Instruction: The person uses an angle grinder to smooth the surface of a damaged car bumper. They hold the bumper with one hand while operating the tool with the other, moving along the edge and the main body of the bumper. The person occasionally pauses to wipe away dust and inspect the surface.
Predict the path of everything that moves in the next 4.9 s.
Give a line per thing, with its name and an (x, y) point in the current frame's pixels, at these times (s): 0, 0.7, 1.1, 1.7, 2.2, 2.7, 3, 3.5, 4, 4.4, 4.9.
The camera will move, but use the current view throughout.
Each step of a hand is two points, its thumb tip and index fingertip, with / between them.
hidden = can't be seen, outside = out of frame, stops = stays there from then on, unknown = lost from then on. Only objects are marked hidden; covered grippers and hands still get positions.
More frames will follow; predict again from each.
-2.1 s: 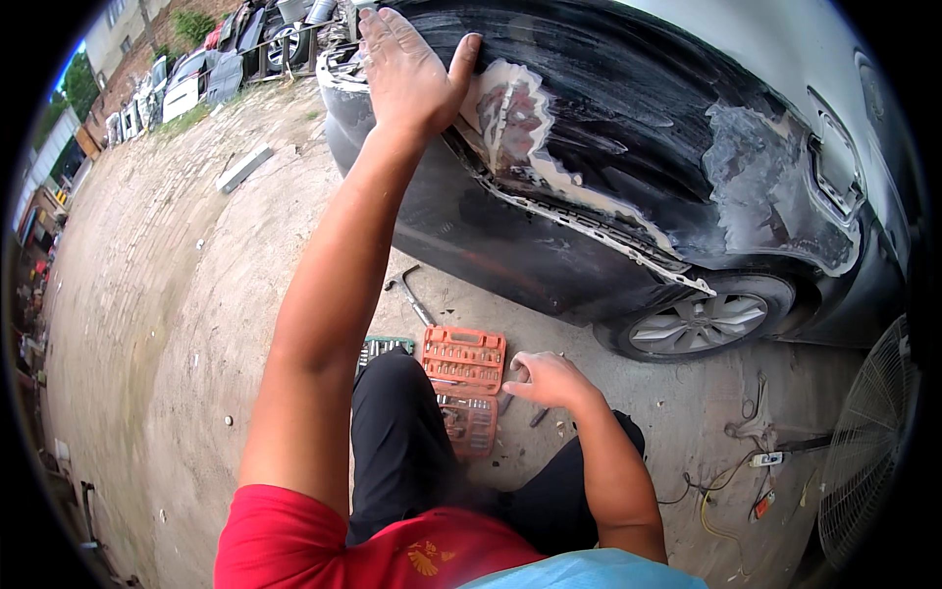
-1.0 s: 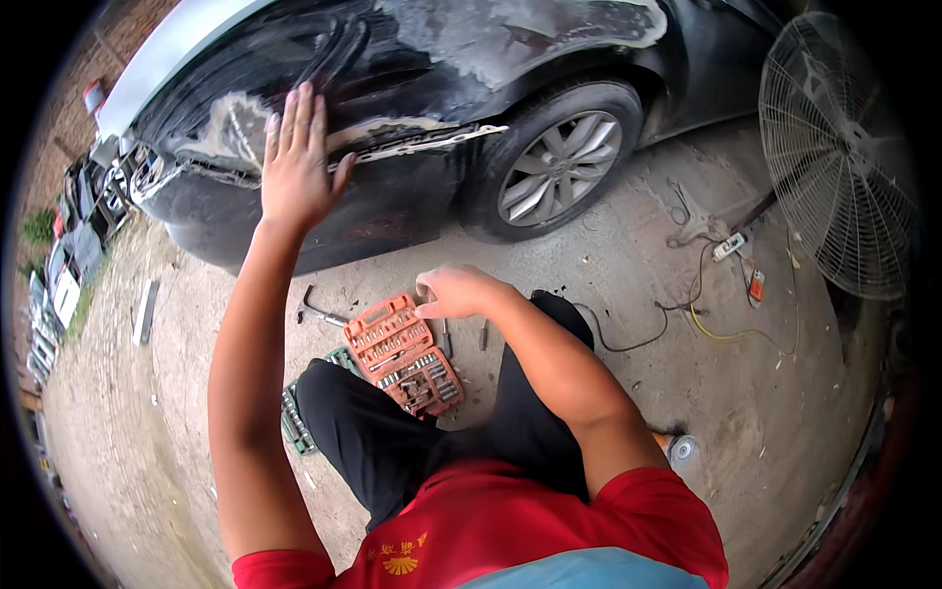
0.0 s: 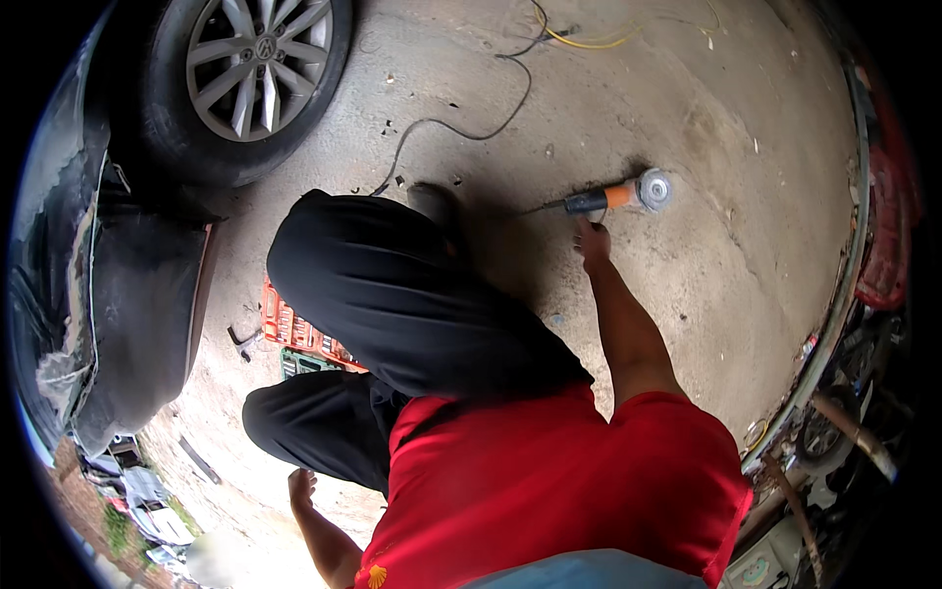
orange and black angle grinder: (617, 196) hidden hidden (191, 27) (59, 285) (93, 365) (91, 339) (66, 372) (46, 375) (33, 346) (31, 342)
left hand: (303, 458)/(306, 465) (347, 492)/(359, 506) (399, 485)/(406, 495) (354, 487)/(361, 489) (232, 493)/(204, 483) (231, 310)/(201, 291) (238, 291)/(228, 279) (175, 332)/(181, 325) (103, 356)/(90, 320) (83, 329)/(88, 298) (76, 338)/(80, 305)
right hand: (578, 216)/(577, 225) (547, 160)/(538, 172) (377, 114)/(371, 129) (190, 79)/(183, 102) (53, 311)/(61, 289) (130, 296)/(132, 273) (139, 281)/(134, 252) (87, 332)/(87, 304) (64, 375)/(68, 348) (48, 365)/(50, 331) (44, 364)/(46, 320)

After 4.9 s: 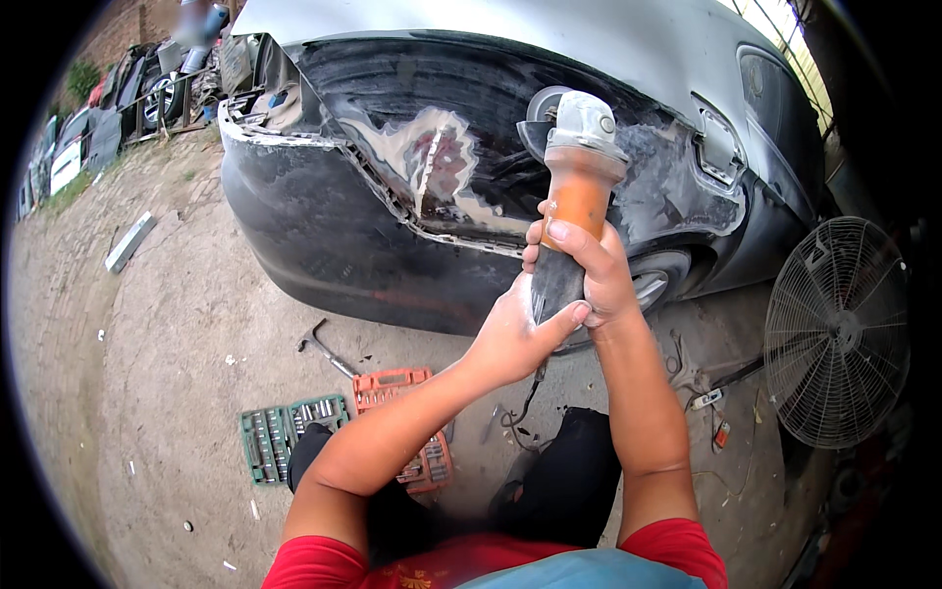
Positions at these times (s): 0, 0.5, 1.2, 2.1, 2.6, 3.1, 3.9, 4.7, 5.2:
orange and black angle grinder: (575, 203) (575, 184) (577, 179) (588, 190) (579, 172) (584, 173) (590, 178) (568, 175) (562, 167)
left hand: (580, 306)/(568, 286) (589, 288)/(575, 253) (595, 286)/(581, 254) (596, 293)/(589, 261) (601, 281)/(593, 254) (605, 280)/(599, 253) (609, 288)/(604, 255) (595, 286)/(593, 261) (592, 282)/(590, 254)
right hand: (557, 225)/(545, 206) (556, 202)/(547, 190) (561, 193)/(547, 186) (566, 197)/(558, 196) (560, 179)/(550, 182) (567, 175)/(555, 181) (576, 173)/(562, 183) (545, 177)/(539, 187) (537, 170)/(535, 180)

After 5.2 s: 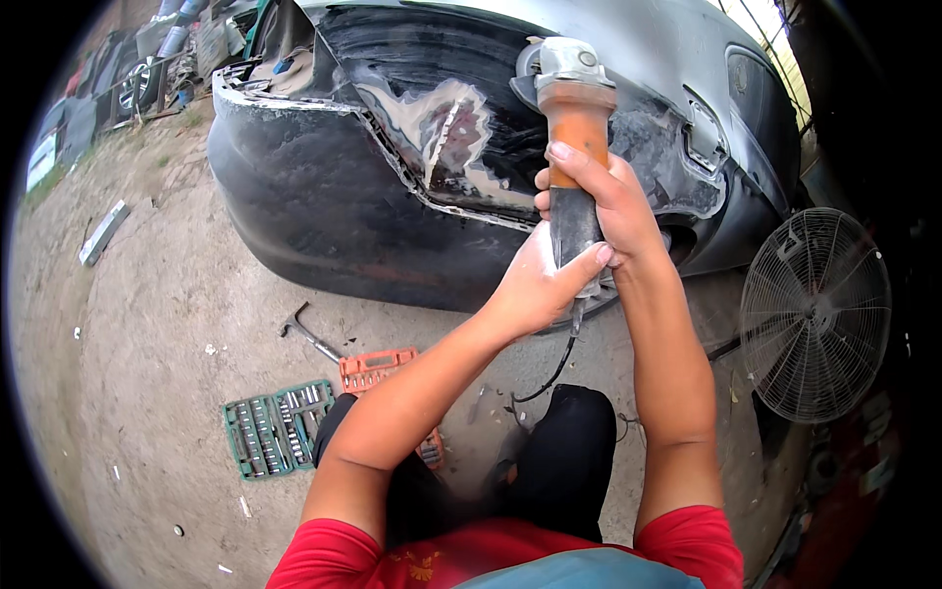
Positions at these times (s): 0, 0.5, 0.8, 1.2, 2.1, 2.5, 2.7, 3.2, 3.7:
orange and black angle grinder: (577, 144) (572, 138) (585, 143) (593, 149) (561, 164) (566, 156) (545, 144) (520, 142) (538, 146)
left hand: (605, 249)/(597, 226) (606, 242)/(600, 216) (616, 245)/(612, 224) (623, 251)/(620, 229) (572, 268)/(558, 258) (561, 255)/(546, 238) (560, 247)/(542, 232) (543, 241)/(530, 234) (552, 244)/(534, 238)
right hand: (558, 145)/(550, 155) (552, 138)/(545, 149) (564, 143)/(557, 154) (571, 145)/(564, 158) (553, 164)/(526, 165) (560, 151)/(533, 155) (538, 141)/(508, 144) (507, 142)/(488, 146) (531, 141)/(504, 149)

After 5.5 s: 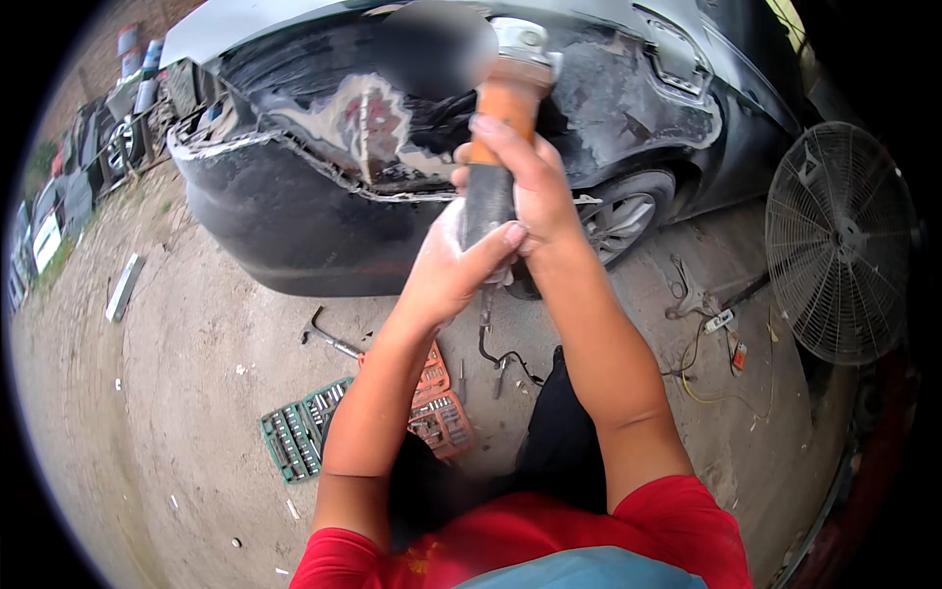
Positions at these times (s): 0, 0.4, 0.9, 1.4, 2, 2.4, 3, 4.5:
orange and black angle grinder: (502, 125) (484, 119) (495, 121) (491, 108) (461, 96) (431, 99) (445, 102) (463, 104)
left hand: (515, 226)/(507, 221) (523, 223)/(511, 204) (538, 224)/(522, 196) (550, 242)/(524, 175) (542, 237)/(522, 164) (512, 228)/(502, 190) (524, 232)/(515, 183) (526, 234)/(517, 196)
right hand: (478, 121)/(467, 129) (461, 126)/(457, 122) (471, 128)/(471, 124) (483, 98)/(467, 113) (455, 77)/(444, 100) (403, 85)/(404, 111) (421, 77)/(421, 110) (446, 87)/(440, 108)

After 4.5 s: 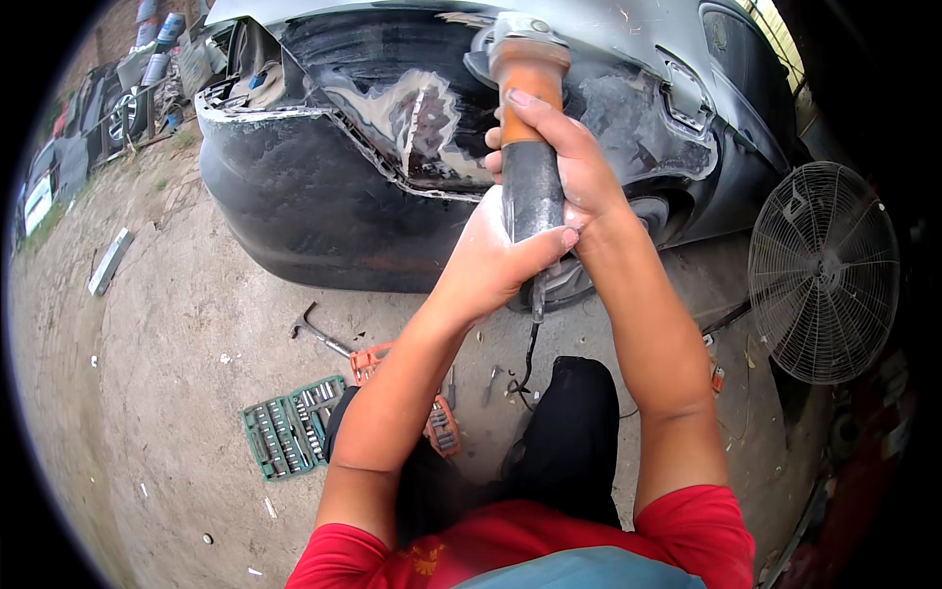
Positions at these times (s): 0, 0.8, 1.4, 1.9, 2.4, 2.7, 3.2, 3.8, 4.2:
orange and black angle grinder: (530, 115) (575, 124) (565, 119) (582, 125) (532, 124) (525, 127) (528, 123) (520, 118) (536, 118)
left hand: (575, 231)/(563, 200) (601, 232)/(587, 204) (599, 227)/(583, 202) (603, 229)/(587, 205) (576, 233)/(558, 203) (572, 237)/(555, 205) (585, 234)/(567, 193) (594, 227)/(570, 181) (606, 235)/(589, 192)
right hand: (518, 97)/(502, 114) (573, 102)/(548, 118) (564, 101)/(539, 114) (584, 106)/(551, 116) (523, 106)/(504, 125) (515, 108)/(495, 125) (521, 99)/(506, 123) (511, 94)/(497, 119) (529, 94)/(514, 119)

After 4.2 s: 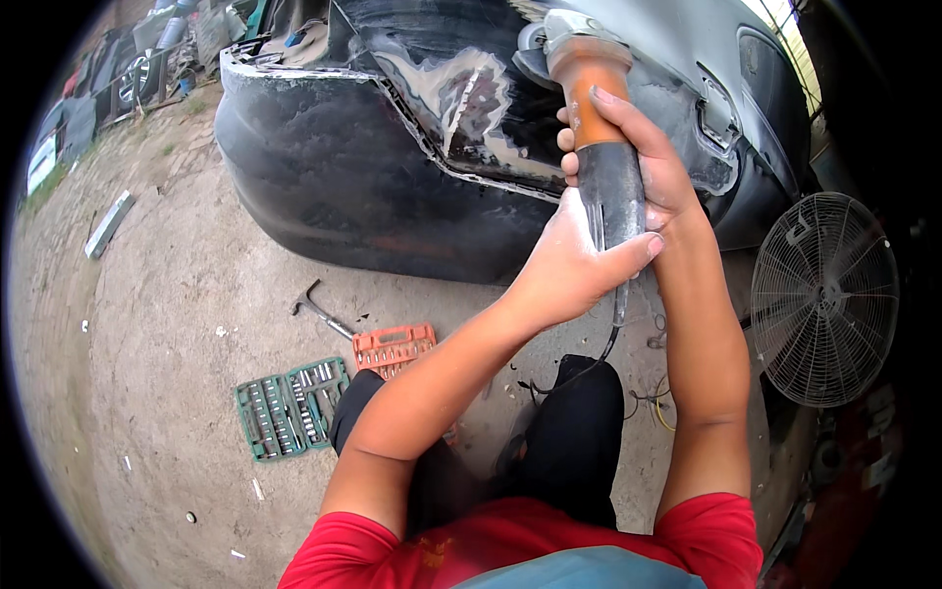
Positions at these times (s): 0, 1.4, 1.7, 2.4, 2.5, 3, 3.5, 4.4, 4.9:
orange and black angle grinder: (599, 118) (653, 141) (644, 130) (651, 143) (642, 138) (601, 107) (589, 102) (652, 194) (612, 272)
left hand: (654, 240)/(637, 197) (692, 252)/(679, 212) (692, 238)/(676, 197) (686, 255)/(675, 220) (681, 251)/(668, 210) (665, 226)/(645, 185) (663, 217)/(639, 171) (638, 288)/(635, 249) (577, 340)/(563, 300)
right hand: (597, 93)/(573, 115) (646, 119)/(625, 137) (640, 110)/(623, 133) (652, 125)/(625, 141) (640, 121)/(617, 137) (590, 86)/(577, 113) (577, 78)/(565, 107) (660, 186)/(632, 180) (614, 283)/(599, 262)

